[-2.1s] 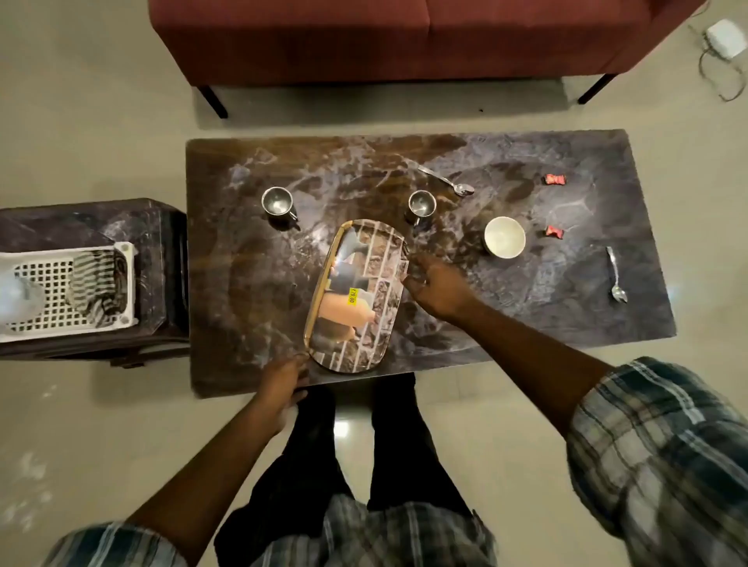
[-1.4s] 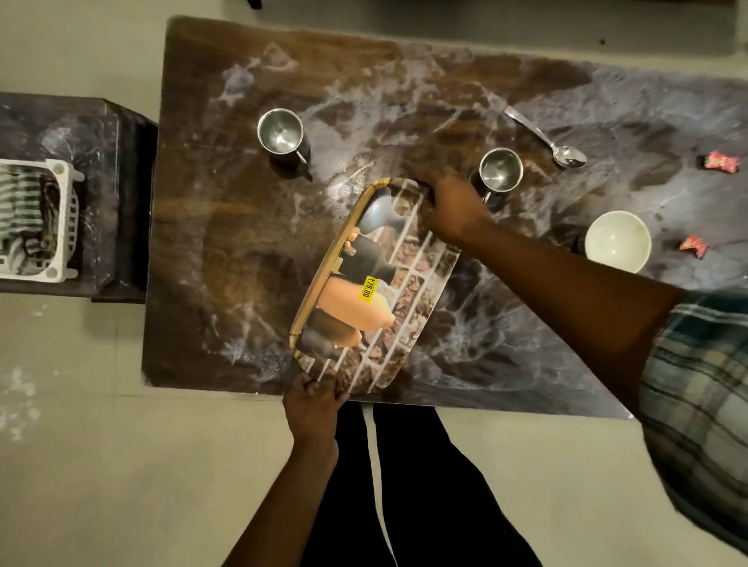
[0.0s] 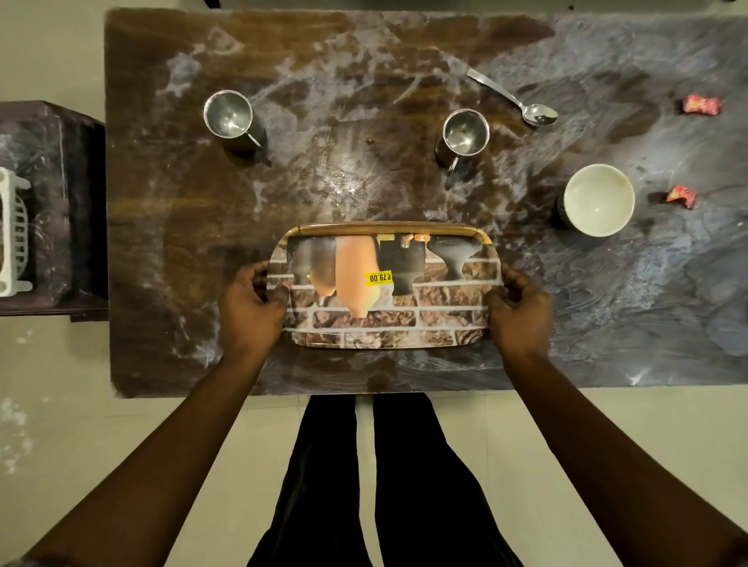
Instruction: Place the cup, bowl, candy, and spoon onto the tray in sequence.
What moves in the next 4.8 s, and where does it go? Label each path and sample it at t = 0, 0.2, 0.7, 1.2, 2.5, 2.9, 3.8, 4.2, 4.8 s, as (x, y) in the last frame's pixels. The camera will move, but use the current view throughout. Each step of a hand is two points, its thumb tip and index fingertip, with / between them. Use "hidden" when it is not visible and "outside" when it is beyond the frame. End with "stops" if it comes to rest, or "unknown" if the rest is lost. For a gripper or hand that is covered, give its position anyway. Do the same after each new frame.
small steel cup: (230, 117) (230, 117) (230, 117) (237, 117) (312, 252) stops
small steel cup: (464, 134) (464, 134) (464, 134) (464, 134) (464, 134) (464, 134) (438, 151) (379, 246) (369, 248)
left hand: (286, 285)/(272, 266) (265, 246)/(249, 240) (205, 128)/(201, 128) (222, 127)/(228, 116) (294, 255)/(294, 248) (327, 186)/(315, 169) (414, 163)/(409, 154) (367, 261)/(366, 253) (358, 263)/(361, 257)
right hand: (491, 296)/(498, 268) (476, 277)/(492, 249) (269, 139)/(281, 117) (252, 107)/(253, 105) (333, 250)/(335, 242) (428, 196)/(432, 191) (457, 160)/(448, 152) (397, 232)/(390, 232) (389, 241)/(386, 235)

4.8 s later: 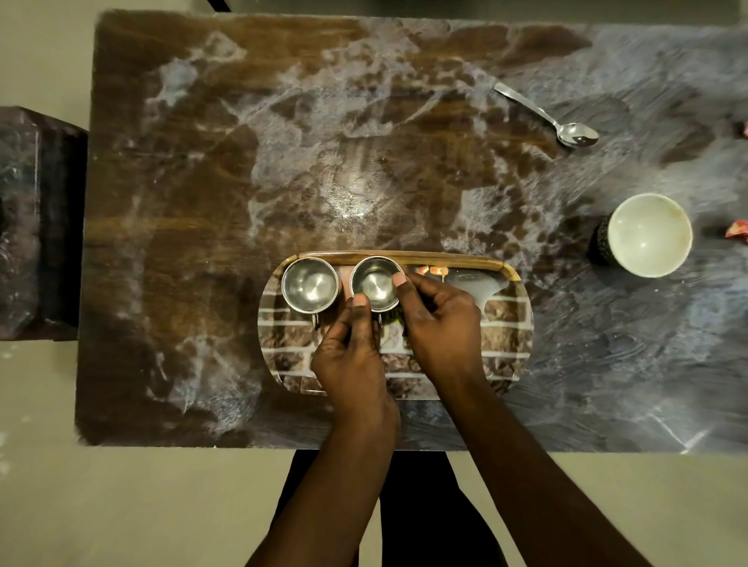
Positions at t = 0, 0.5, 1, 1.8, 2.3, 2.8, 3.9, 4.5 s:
white bowl: (649, 235) (649, 235) (649, 235) (617, 270) (376, 378) (351, 367) (336, 368) (336, 368)
left hand: (364, 301)/(368, 294) (367, 317)/(370, 318) (568, 270)/(546, 242) (572, 278)/(571, 253) (330, 385)/(335, 357) (308, 369)/(313, 342) (557, 319)/(583, 297) (743, 228)/(726, 200)
right hand: (402, 277)/(397, 269) (403, 280)/(408, 274) (669, 275)/(678, 261) (657, 288)/(649, 279) (415, 377)/(416, 375) (385, 368)/(389, 363) (618, 315)/(621, 314) outside

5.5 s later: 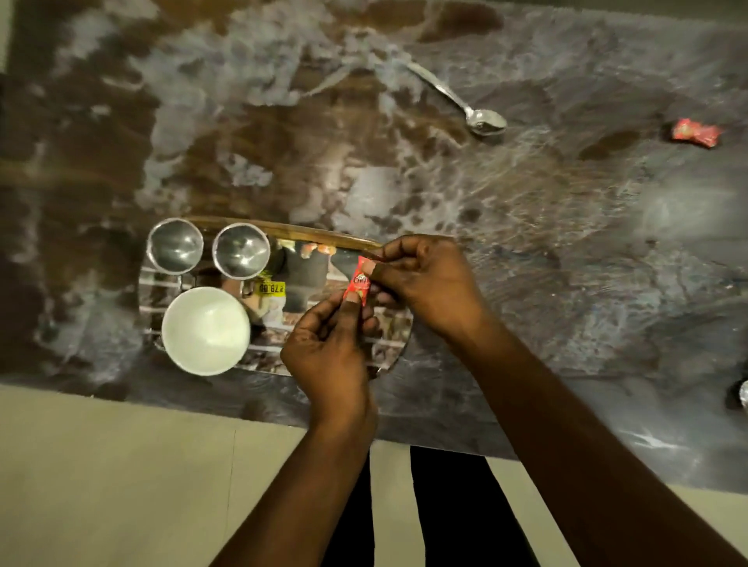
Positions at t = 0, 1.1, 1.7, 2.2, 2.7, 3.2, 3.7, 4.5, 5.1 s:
red wrapped candy: (360, 281) (318, 272) stops
red wrapped candy: (695, 132) (695, 132) (695, 132) (687, 129) (512, 208) (345, 282) (350, 278) stops
steel spoon: (456, 99) (456, 99) (456, 99) (456, 99) (456, 99) (456, 99) (456, 99) (448, 97) (351, 257)
left hand: (352, 298)/(349, 292) (323, 299)/(313, 312) (554, 215)/(549, 204) (598, 211)/(599, 209) (484, 254)/(484, 244) (348, 308)/(354, 318) (356, 301)/(364, 314) (345, 275)/(339, 274) (329, 290)/(333, 291)
right hand: (365, 267)/(374, 266) (350, 249)/(352, 247) (640, 177)/(642, 168) (683, 118)/(717, 114) (511, 220)/(521, 205) (354, 266)/(354, 259) (355, 252)/(354, 246) (474, 124)/(475, 132) (405, 281)/(410, 281)

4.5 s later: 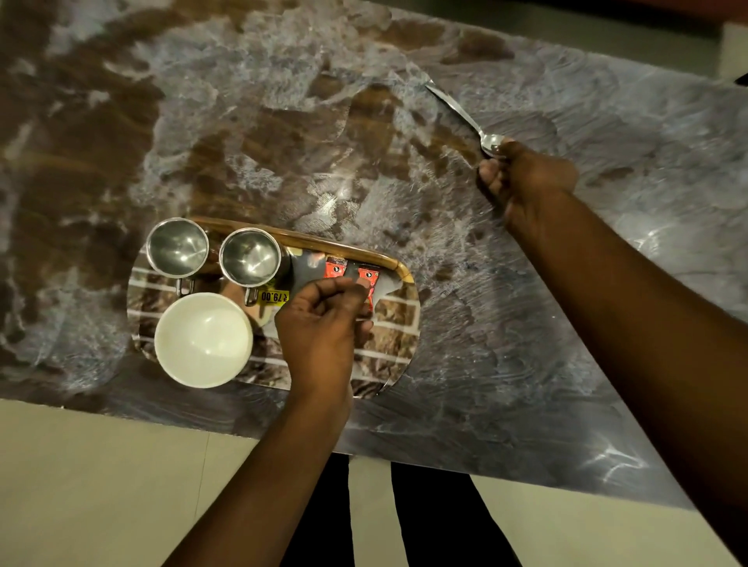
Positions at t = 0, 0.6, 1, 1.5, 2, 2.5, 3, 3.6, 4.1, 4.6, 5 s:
steel spoon: (470, 120) (369, 269) (331, 329) stops
steel spoon: (727, 397) (727, 397) (727, 397) (727, 397) (727, 397) (727, 397) (721, 378) (497, 341) (327, 368) (327, 360) (326, 362)
left hand: (363, 287)/(358, 286) (345, 302)/(349, 302) (327, 331)/(335, 333) (329, 330)/(335, 336) (370, 335)/(371, 343) (653, 370)/(658, 372) (743, 385)/(738, 377) (502, 353)/(513, 363) (315, 372)/(321, 379) (316, 363)/(324, 375) (306, 373)/(309, 391)
right hand: (492, 148)/(492, 156) (422, 297)/(426, 297) (391, 334)/(387, 341) (391, 333)/(391, 340) (428, 330)/(429, 350) (707, 434)/(695, 438) (734, 428)/(725, 432) (551, 389)/(550, 384) (386, 379)/(389, 381) (386, 372)/(383, 368) (389, 371)/(391, 370)

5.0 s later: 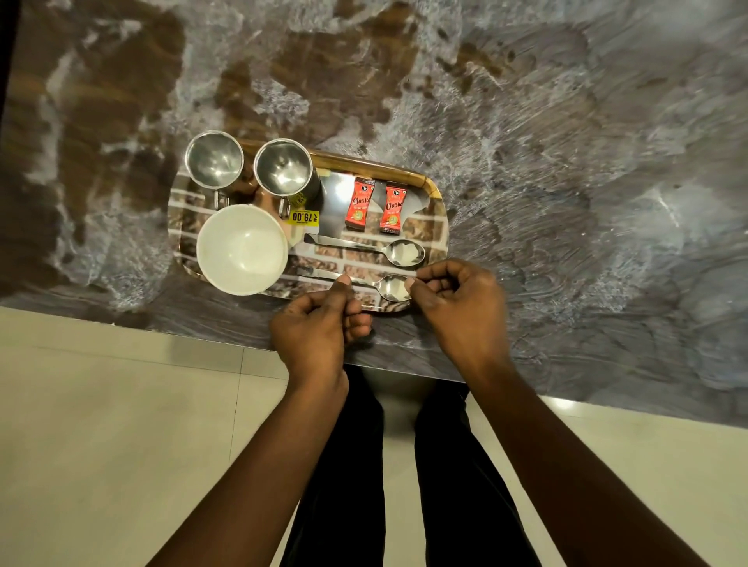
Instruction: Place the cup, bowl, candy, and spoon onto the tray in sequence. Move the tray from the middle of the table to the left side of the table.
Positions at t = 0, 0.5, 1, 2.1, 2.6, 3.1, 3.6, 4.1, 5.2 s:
brick-patterned serving tray: (307, 228) (307, 228) (311, 233) outside outside (51, 57) (83, 77) stops
small steel cup: (215, 160) (215, 160) (203, 166) outside outside outside (8, 146) (17, 152) hidden
small steel cup: (284, 168) (284, 168) (276, 169) outside outside outside outside (2, 74) outside
white bowl: (242, 249) (242, 249) (239, 257) outside outside (33, 100) (75, 115) (81, 123) (76, 119)
red wrapped candy: (360, 202) (360, 202) (357, 202) outside outside outside (39, 16) (46, 27) (45, 28)
red wrapped candy: (394, 208) (394, 208) (391, 204) outside outside outside outside outside outside
steel spoon: (366, 247) (366, 247) (366, 246) outside outside outside (79, 2) (88, 14) (89, 17)
steel spoon: (356, 281) (361, 282) (364, 282) outside outside outside (116, 12) (125, 24) (126, 28)
left hand: (339, 286)/(343, 301) (161, 213)/(157, 201) (167, 231)/(174, 210) outside outside (15, 217)/outside (62, 221)/(44, 213) (62, 224)/(51, 222) outside
right hand: (420, 282)/(421, 280) (451, 244)/(448, 238) (446, 236)/(437, 225) outside outside outside outside outside outside

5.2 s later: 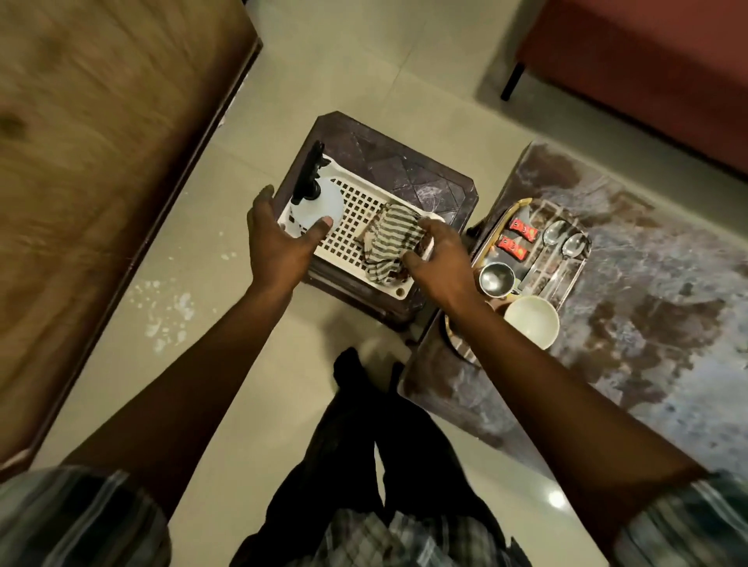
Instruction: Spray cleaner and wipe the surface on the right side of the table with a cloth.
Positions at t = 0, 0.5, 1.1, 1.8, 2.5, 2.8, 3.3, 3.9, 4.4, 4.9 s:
white spray bottle with black nozzle: (314, 196) (318, 194) (318, 191) (453, 330) outside outside outside outside outside outside
striped cloth: (390, 240) (383, 241) (395, 237) (593, 394) outside outside outside outside outside outside
left hand: (335, 219)/(279, 187) (340, 190)/(327, 160) (340, 146)/(336, 151) (572, 322)/(537, 306) outside outside outside outside outside outside
right hand: (407, 253)/(422, 222) (391, 250)/(404, 219) (402, 236)/(415, 233) (629, 420)/(607, 390) outside outside outside outside outside outside

